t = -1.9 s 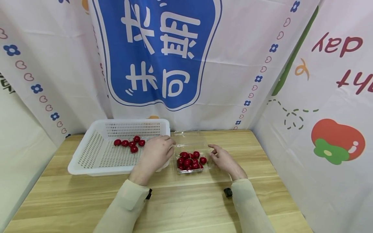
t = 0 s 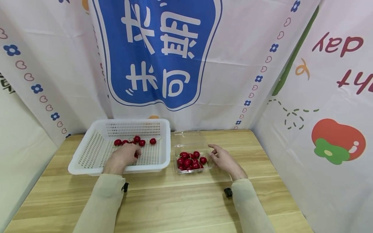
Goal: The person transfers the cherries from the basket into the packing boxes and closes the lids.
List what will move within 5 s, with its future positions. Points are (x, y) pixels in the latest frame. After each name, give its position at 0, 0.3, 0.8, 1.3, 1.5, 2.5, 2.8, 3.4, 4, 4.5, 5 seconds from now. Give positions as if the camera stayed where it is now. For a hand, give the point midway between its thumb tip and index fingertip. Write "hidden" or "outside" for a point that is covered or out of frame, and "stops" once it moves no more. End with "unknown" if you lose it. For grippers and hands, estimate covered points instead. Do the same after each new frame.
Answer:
red cherry: (136, 154) (138, 152) (148, 147) (161, 144) (167, 144) (180, 151) stops
left hand: (133, 158) (136, 155) (147, 148) (160, 144) (165, 144) (177, 150) (176, 150) (168, 138) (149, 139) (144, 145) (141, 146)

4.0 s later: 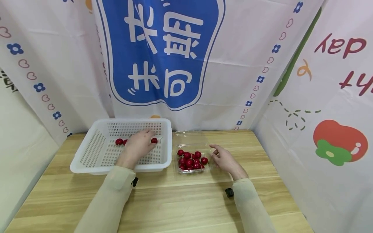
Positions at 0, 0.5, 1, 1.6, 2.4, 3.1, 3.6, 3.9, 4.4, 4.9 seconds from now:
red cherry: hidden hidden hidden (149, 146) (150, 146) (154, 142) (163, 140) (170, 140) (186, 148) (197, 156)
left hand: (151, 138) (145, 145) (142, 146) (144, 150) (146, 147) (151, 144) (160, 140) (168, 140) (184, 149) (194, 157)

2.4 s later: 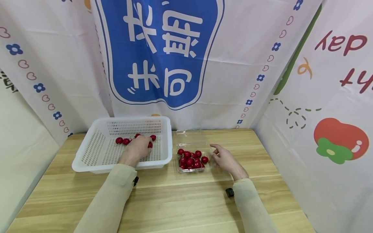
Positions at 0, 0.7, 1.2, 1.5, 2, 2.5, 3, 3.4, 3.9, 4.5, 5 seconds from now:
red cherry: (150, 145) (154, 142) (164, 140) (170, 139) (186, 147) (197, 155) (201, 159) stops
left hand: (147, 147) (151, 143) (160, 140) (168, 140) (184, 148) (194, 157) (194, 154) (185, 144) (166, 136) (149, 136) (139, 140)

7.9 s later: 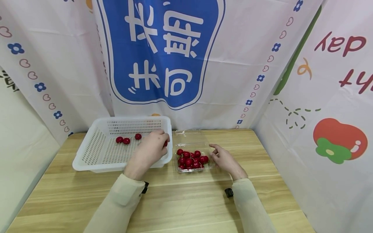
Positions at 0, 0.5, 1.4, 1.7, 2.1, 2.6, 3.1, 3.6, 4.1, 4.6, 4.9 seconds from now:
red cherry: (165, 144) (178, 147) (195, 156) hidden hidden hidden hidden hidden hidden hidden hidden
left hand: (161, 144) (174, 147) (190, 154) (192, 153) (192, 149) (181, 141) (164, 136) (149, 135) (137, 138) (131, 141) (129, 143)

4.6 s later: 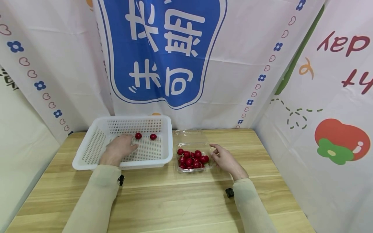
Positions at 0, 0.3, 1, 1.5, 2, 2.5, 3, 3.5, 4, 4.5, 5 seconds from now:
red cherry: hidden hidden (131, 147) (138, 142) (148, 139) (161, 138) (177, 142) (189, 149) (196, 155) stops
left hand: (131, 141) (129, 142) (127, 149) (136, 145) (146, 142) (158, 140) (176, 145) (186, 151) (191, 154) (186, 146) (168, 137)

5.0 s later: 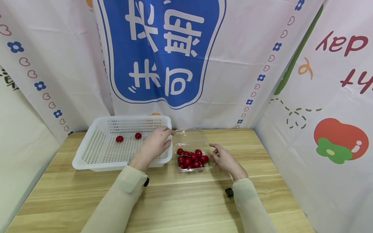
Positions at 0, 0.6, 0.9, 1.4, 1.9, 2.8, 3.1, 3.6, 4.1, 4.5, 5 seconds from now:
red cherry: (153, 136) (154, 136) (154, 136) (154, 137) (154, 145) (157, 141) (160, 137) (174, 140) (187, 145) (192, 148) (193, 149)
left hand: (167, 137) (153, 142) (152, 144) (152, 143) (147, 150) (153, 143) (157, 138) (172, 140) (184, 147) (189, 148) (182, 140)

